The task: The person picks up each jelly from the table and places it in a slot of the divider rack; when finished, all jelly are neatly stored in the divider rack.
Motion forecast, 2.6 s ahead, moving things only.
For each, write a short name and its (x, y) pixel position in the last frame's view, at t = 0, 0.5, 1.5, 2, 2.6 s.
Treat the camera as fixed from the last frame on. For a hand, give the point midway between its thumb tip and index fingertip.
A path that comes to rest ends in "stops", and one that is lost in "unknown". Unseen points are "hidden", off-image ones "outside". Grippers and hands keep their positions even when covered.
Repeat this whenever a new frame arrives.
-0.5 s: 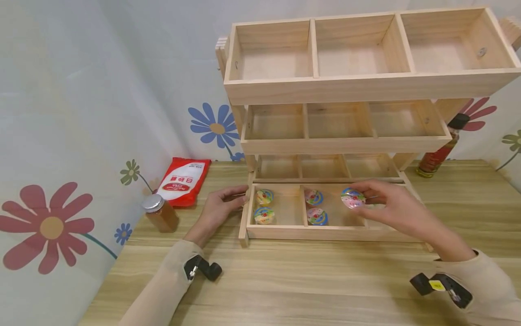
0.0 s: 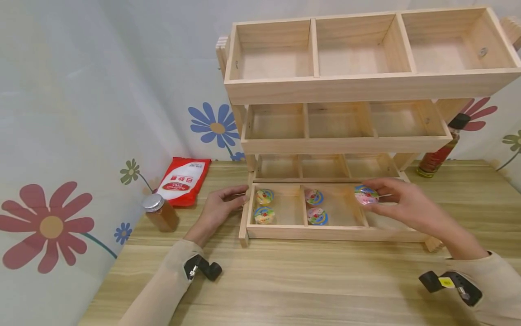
pink jelly cup with a colorful lid: (366, 196) (375, 199) (378, 212) (376, 215) (375, 216)
right hand: (356, 194) (365, 197) (367, 208) (366, 211) (365, 212)

